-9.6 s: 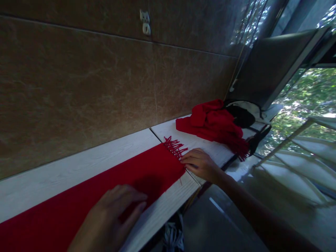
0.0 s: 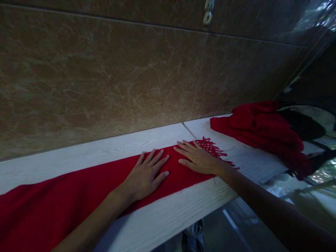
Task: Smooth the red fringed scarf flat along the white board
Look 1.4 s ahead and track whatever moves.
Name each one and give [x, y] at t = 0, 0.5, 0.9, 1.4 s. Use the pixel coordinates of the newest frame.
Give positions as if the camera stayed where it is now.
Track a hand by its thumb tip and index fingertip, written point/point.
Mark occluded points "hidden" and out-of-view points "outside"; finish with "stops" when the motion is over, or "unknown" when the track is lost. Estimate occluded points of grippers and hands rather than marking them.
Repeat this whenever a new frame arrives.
red fringed scarf: [89, 196] [97, 191] [106, 191] [106, 190]
left hand: [168, 173]/[169, 156] [182, 184]/[183, 178] [184, 187]/[185, 182] [185, 181]/[186, 179]
right hand: [179, 161]/[173, 148] [205, 170]/[199, 167] [223, 168]/[215, 169] [227, 169]/[216, 168]

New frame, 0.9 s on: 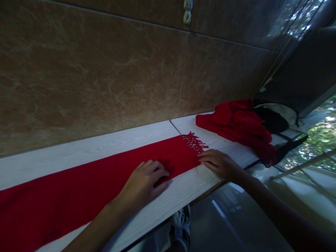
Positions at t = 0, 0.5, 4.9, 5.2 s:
red fringed scarf: [84, 193] [80, 193] [47, 221] [44, 212]

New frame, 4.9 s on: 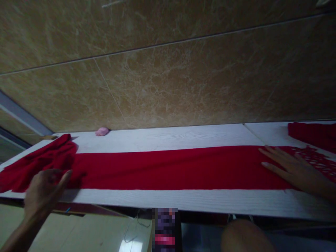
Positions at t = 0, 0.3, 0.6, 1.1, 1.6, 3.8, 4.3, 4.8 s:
red fringed scarf: [147, 170] [150, 164] [146, 164] [141, 169] [142, 171] [141, 169] [138, 169] [137, 169]

